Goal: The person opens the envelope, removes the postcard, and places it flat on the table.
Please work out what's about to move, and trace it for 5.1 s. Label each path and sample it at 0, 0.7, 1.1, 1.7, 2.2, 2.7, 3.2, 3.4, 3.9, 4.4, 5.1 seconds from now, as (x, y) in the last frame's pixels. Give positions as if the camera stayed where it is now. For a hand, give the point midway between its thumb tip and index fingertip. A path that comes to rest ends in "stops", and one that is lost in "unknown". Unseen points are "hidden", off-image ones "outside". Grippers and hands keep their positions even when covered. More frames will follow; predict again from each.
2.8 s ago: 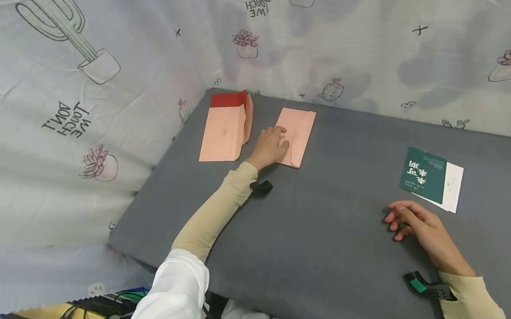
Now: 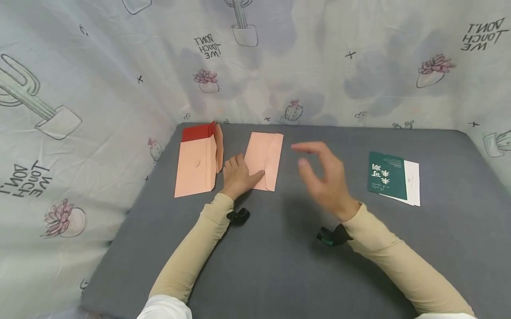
pink envelope: (262, 160) (262, 165) (259, 166) (266, 167) (297, 186) (304, 192) stops
left hand: (250, 164) (243, 164) (239, 162) (253, 167) (283, 185) (287, 197) (285, 200) stops

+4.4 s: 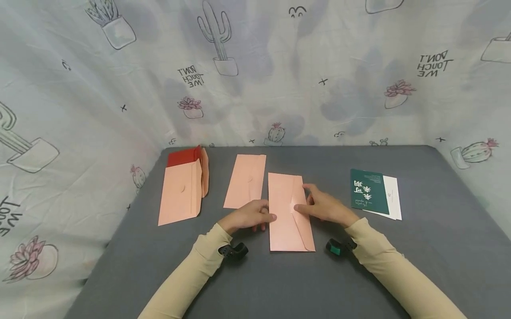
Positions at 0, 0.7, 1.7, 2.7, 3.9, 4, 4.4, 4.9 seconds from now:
left hand: (271, 220) (272, 220) (272, 219) (287, 229) stops
right hand: (299, 196) (297, 198) (297, 196) (294, 213) (296, 210) stops

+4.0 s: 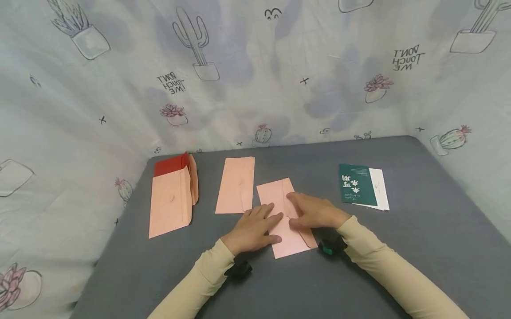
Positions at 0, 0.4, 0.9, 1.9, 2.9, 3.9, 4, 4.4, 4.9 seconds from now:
right hand: (287, 210) (285, 211) (286, 208) (304, 199) (296, 206) (287, 211) (288, 212) (294, 212) (294, 206)

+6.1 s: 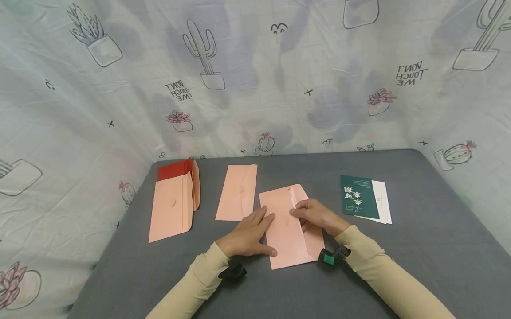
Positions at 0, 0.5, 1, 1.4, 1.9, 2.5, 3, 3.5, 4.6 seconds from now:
white postcard: hidden (301, 224) (302, 222) (302, 221) (303, 220) (304, 218) (306, 217) (307, 217) (310, 214)
right hand: (289, 217) (291, 205) (295, 202) (296, 202) (298, 200) (301, 199) (304, 197) (305, 197) (308, 193)

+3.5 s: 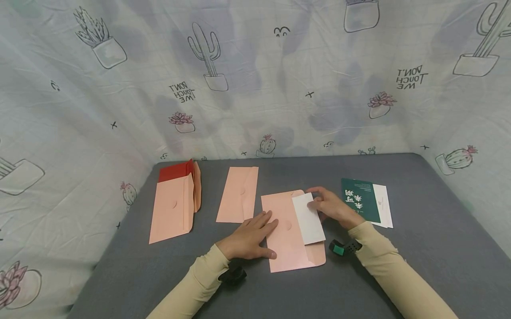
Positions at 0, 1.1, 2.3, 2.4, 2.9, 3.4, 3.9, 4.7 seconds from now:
white postcard: (308, 219) (311, 217) (315, 212) (315, 212) (315, 209) (316, 209) (318, 207) (325, 202)
right hand: (306, 199) (309, 195) (318, 189) (318, 189) (317, 186) (318, 184) (319, 187) (321, 182)

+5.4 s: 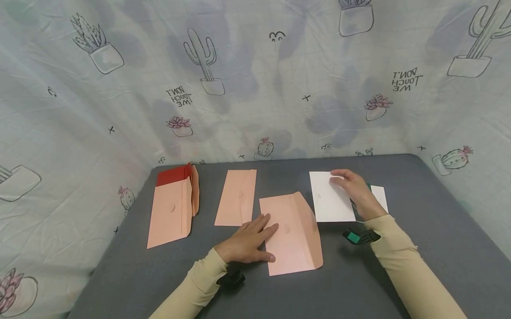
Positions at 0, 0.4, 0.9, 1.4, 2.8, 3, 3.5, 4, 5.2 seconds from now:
white postcard: (331, 197) (337, 194) (341, 192) (347, 189) (354, 191) (351, 194) (348, 200) stops
right hand: (330, 176) (337, 175) (345, 174) (351, 171) (358, 174) (355, 176) (351, 182) (350, 187) (349, 191)

